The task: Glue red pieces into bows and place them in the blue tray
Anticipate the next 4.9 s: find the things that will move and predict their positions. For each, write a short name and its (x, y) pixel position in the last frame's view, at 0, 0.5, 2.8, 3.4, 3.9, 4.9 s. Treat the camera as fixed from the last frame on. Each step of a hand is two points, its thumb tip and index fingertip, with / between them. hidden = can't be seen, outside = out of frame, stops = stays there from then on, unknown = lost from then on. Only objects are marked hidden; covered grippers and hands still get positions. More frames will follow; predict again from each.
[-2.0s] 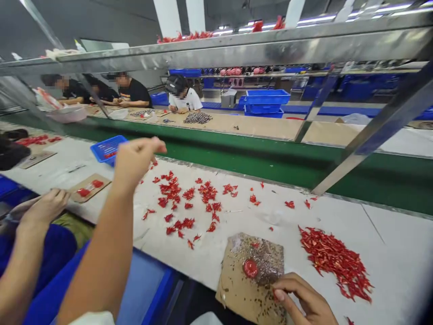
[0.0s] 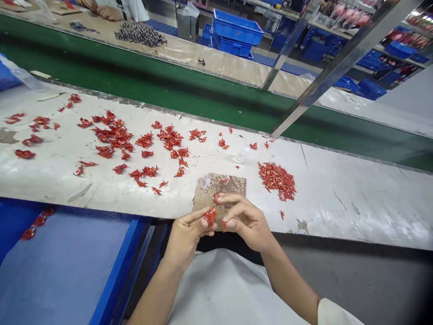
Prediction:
red bow: (210, 217) (220, 230) hidden hidden hidden hidden
red bow: (136, 174) (136, 174) (136, 174) (136, 174) (136, 174) (128, 187)
left hand: (210, 219)/(211, 210) (222, 232)/(225, 222) outside unknown
right hand: (226, 220)/(223, 221) (226, 229)/(224, 232) unknown

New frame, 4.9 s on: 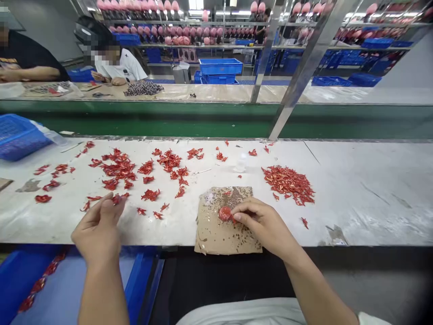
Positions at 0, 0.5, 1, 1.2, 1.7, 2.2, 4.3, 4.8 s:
red bow: (128, 215) (122, 223) (177, 221) (198, 229) (223, 242) (225, 245) hidden hidden
small red piece: (233, 218) (226, 215) (234, 236) (237, 239) (227, 247) (229, 246) hidden hidden
right hand: (235, 213)/(231, 216) (230, 212)/(225, 213) (235, 226)/(233, 228) (238, 229)/(235, 231) (231, 243)/(228, 244) (231, 241)/(226, 240) unknown

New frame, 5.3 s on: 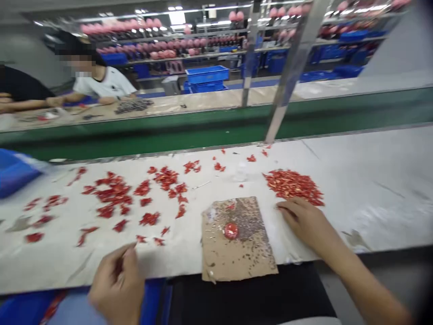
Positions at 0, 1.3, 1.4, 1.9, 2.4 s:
red bow: (149, 218) (115, 239) (104, 258) (135, 317) (154, 314)
small red piece: hidden (273, 234) (262, 237) (232, 233) (235, 241)
left hand: (126, 246)/(128, 242) (129, 236)/(109, 227) (126, 252)/(97, 242) (136, 319)/(129, 301) (145, 314)/(152, 294)
right hand: (283, 210)/(276, 207) (271, 231)/(271, 227) (263, 232)/(261, 229) (234, 229)/(233, 235) (239, 239)/(235, 241)

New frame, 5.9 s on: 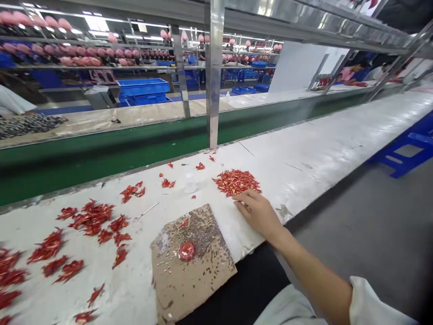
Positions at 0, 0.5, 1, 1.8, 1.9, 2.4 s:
right hand: (236, 202)/(230, 200) (226, 196)/(228, 200) (229, 223)/(222, 224) (190, 256)/(186, 258) (191, 260)/(185, 262) (186, 254)/(183, 258)

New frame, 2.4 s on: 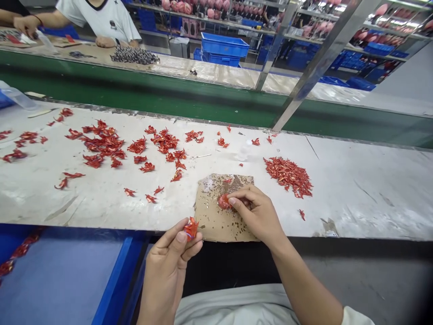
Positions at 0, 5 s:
left hand: (188, 229)/(185, 221) (157, 165)/(145, 158)
right hand: (231, 197)/(227, 199) (278, 196)/(273, 194)

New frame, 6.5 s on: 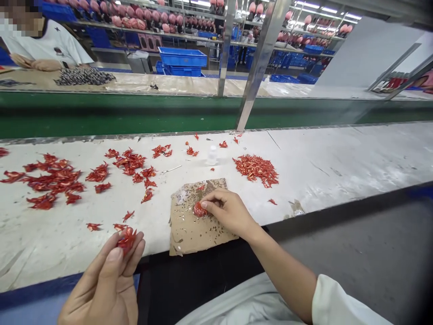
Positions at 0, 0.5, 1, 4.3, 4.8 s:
red bow: (127, 239) (154, 239) (197, 242) hidden hidden
small red piece: (202, 208) (204, 217) (201, 245) hidden hidden
small red piece: hidden hidden hidden (247, 187) (219, 206)
left hand: (126, 243)/(117, 236) (151, 240)/(149, 234) (192, 239)/(195, 229) (48, 237)/(42, 235) (100, 191)/(100, 182)
right hand: (203, 202)/(200, 205) (204, 216)/(202, 218) (202, 240)/(201, 242) (249, 189)/(248, 188) (223, 205)/(221, 203)

